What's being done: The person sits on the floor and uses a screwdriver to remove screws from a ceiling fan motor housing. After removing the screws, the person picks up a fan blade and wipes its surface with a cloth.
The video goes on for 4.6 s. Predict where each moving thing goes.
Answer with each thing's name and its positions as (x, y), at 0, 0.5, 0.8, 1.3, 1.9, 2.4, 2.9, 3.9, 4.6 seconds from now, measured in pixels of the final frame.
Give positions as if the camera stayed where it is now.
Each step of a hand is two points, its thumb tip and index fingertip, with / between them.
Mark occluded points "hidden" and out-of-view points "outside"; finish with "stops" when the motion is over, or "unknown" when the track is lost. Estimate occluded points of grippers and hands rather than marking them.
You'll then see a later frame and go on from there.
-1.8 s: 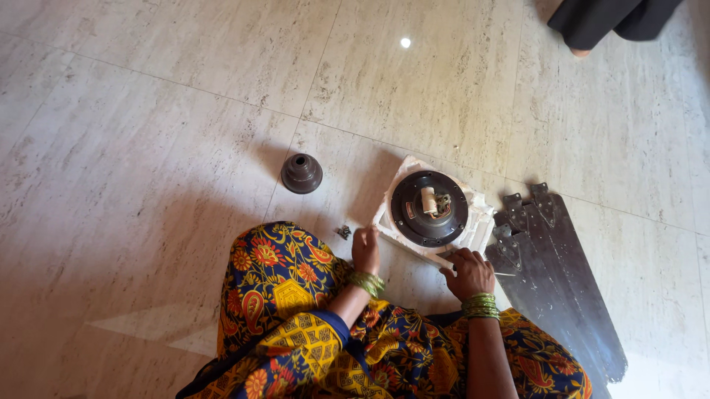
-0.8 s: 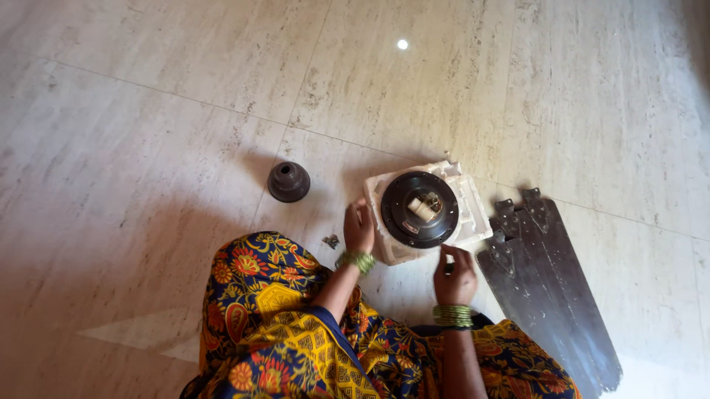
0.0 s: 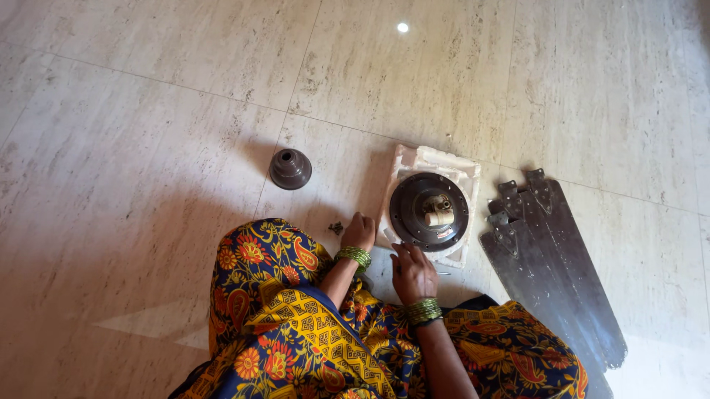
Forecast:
small screwdriver: (436, 274) (429, 271) (424, 269) (416, 265) (410, 267) (405, 264) (403, 269) hidden hidden
left hand: (369, 218)/(365, 222) (364, 218)/(365, 223) (375, 215)/(380, 224) (383, 212)/(389, 217) (385, 220)/(395, 228) (382, 220)/(391, 231) (381, 223)/(380, 225) (382, 235)/(380, 235) (385, 232)/(382, 231)
right hand: (395, 256)/(397, 245) (376, 240)/(384, 229) (379, 250)/(390, 239) (393, 253)/(410, 241) (392, 256)/(405, 244) (391, 253)/(402, 241) (389, 261)/(398, 248) (412, 231)/(409, 224) (408, 234)/(402, 224)

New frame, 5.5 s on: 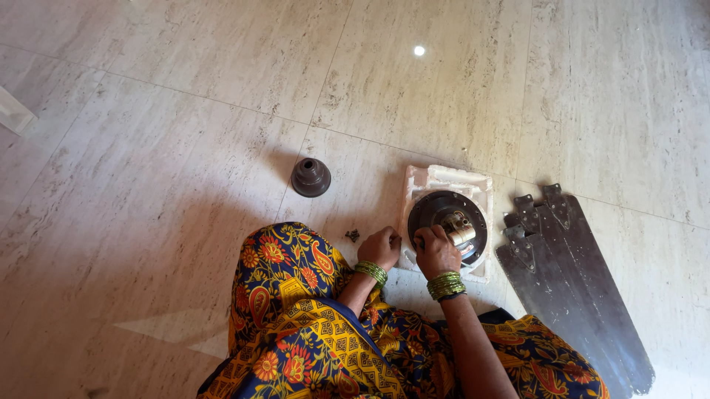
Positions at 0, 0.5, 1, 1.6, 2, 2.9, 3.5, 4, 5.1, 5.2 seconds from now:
small screwdriver: hidden hidden hidden (452, 242) (438, 242) (435, 238) (431, 237) (426, 234) stops
left hand: (400, 238)/(396, 238) (387, 260)/(383, 260) (394, 256)/(389, 255) (395, 256)/(391, 259) (395, 257)/(391, 258) (396, 256)/(392, 258) (399, 254)/(396, 255) stops
right hand: (417, 240)/(418, 237) (421, 236)/(423, 232) (416, 239)/(422, 237) (445, 227)/(451, 232) (445, 236)/(450, 234) (439, 240)/(442, 235) (437, 238)/(432, 233) (426, 233)/(426, 218) (431, 230)/(431, 220) (434, 228)/(433, 218)

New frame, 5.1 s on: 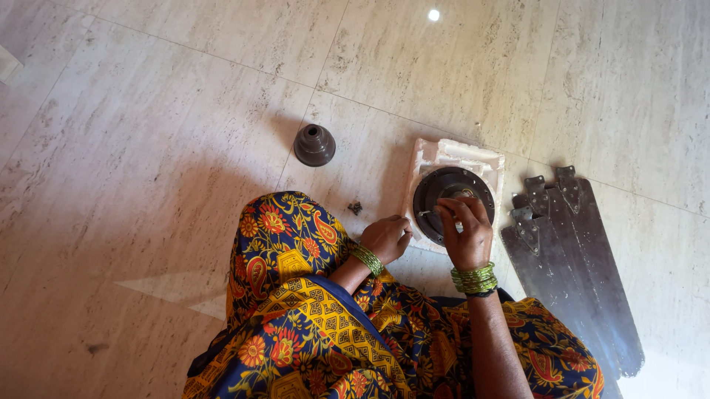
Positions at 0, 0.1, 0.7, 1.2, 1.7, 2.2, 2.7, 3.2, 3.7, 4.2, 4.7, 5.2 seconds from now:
left hand: (409, 234)/(406, 234) (409, 233)/(405, 233) (409, 233)/(405, 233) (409, 233)/(406, 232) (409, 233)/(406, 232) (409, 232)/(405, 232) (409, 232)/(406, 232) (411, 236)/(408, 236) (405, 267)/(404, 266) (409, 263)/(405, 260) stops
right hand: (443, 208)/(444, 197) (446, 206)/(446, 196) (442, 210)/(437, 189) (432, 212)/(436, 190) (448, 208)/(450, 187) (448, 207)/(446, 192) (450, 208)/(443, 191) (444, 208)/(439, 197) (442, 213)/(441, 200) (437, 204)/(448, 192) (435, 206)/(436, 184) (435, 206)/(430, 186)

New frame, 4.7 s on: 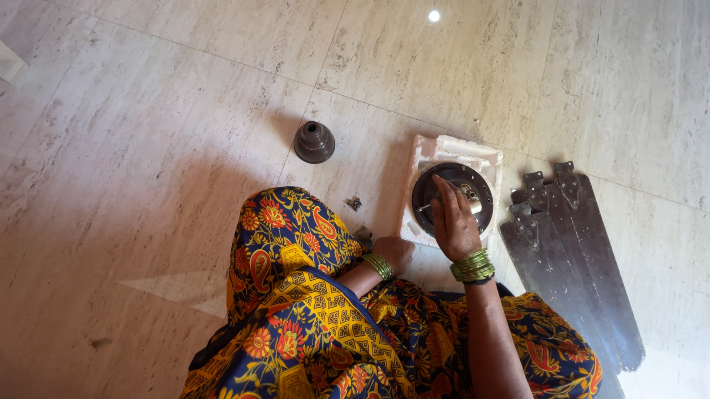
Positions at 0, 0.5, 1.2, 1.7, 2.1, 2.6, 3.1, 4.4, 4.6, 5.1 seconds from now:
small screwdriver: (430, 205) (431, 204) (429, 204) (429, 204) (428, 205) (430, 203) (427, 199) (430, 203) (431, 204) (501, 233)
right hand: (434, 199)/(435, 178) (433, 200)/(428, 180) (436, 200)/(435, 179) (433, 201)/(430, 182) (431, 198)/(430, 181) (428, 197)/(433, 175) (426, 191)/(428, 177) (434, 190)/(441, 185) (431, 193)/(436, 187) (504, 218)/(507, 209)

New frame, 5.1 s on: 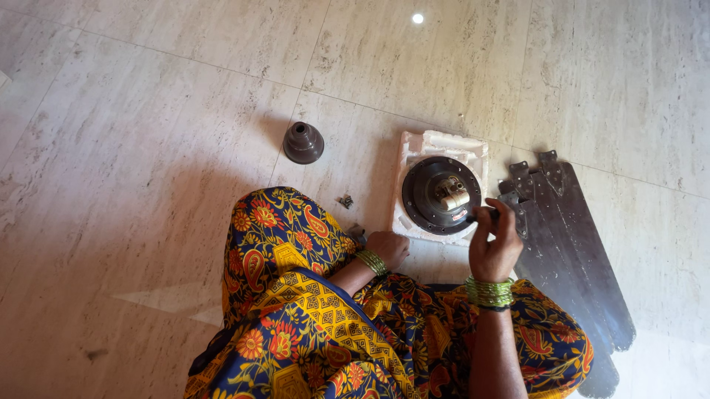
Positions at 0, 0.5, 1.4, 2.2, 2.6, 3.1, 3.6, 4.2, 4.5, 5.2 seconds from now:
dark fan motor in white foam tray: (442, 194) (441, 195) (436, 186) (431, 183) (438, 186) (435, 187) (432, 183) (436, 189) stops
small screwdriver: (481, 216) (472, 224) (462, 232) (461, 230) (488, 225) (456, 248) stops
dark brown fan blade: (541, 279) (541, 279) (541, 279) (541, 279) (541, 279) (541, 279) (541, 279) (531, 266) (542, 269) outside
small grey cloth: (355, 233) hidden hidden hidden hidden hidden hidden hidden hidden (403, 278)
left hand: (409, 252)/(401, 252) (396, 235)/(383, 206) (394, 213)/(379, 187) (389, 221)/(375, 191) (391, 217)/(378, 186) (389, 216)/(380, 191) (387, 214)/(380, 192) (385, 208)/(376, 186) (368, 227)/(360, 213) (396, 266)/(405, 260)
right hand: (490, 207)/(492, 199) (479, 233)/(484, 227) (456, 233)/(463, 234) (456, 226)/(465, 221) (478, 220)/(488, 216) (472, 221)/(479, 207) (494, 238)/(545, 207) (511, 244)/(547, 219) (539, 228)/(545, 214) (651, 361)/(659, 331)

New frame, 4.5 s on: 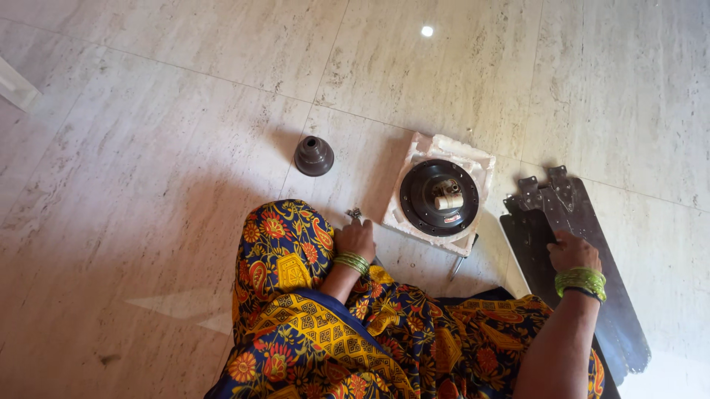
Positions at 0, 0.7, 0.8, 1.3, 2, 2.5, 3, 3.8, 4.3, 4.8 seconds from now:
dark brown fan blade: (554, 290) outside outside outside outside outside outside (483, 388) (471, 376) (451, 375)
small grey cloth: hidden (407, 287) (425, 283) (401, 330) (411, 346) (423, 333) (491, 358) (424, 348) (368, 308) (371, 321)
left hand: (372, 242)/(365, 229) (399, 285)/(409, 278) (390, 294)/(406, 280) (358, 315)/(398, 331) (357, 300)/(404, 325) (334, 304)/(370, 305) (319, 294)/(351, 270) (320, 272)/(361, 282) (304, 271)/(351, 275) (276, 267)/(322, 264)
right hand: (551, 246)/(557, 232) (672, 398)/(679, 365) outside/(595, 384) (402, 384)/(389, 357) (405, 365)/(411, 347) (412, 338)/(423, 327) (526, 367)/(521, 354) (432, 359)/(459, 343) (351, 319)/(358, 286) (339, 363)/(336, 326)

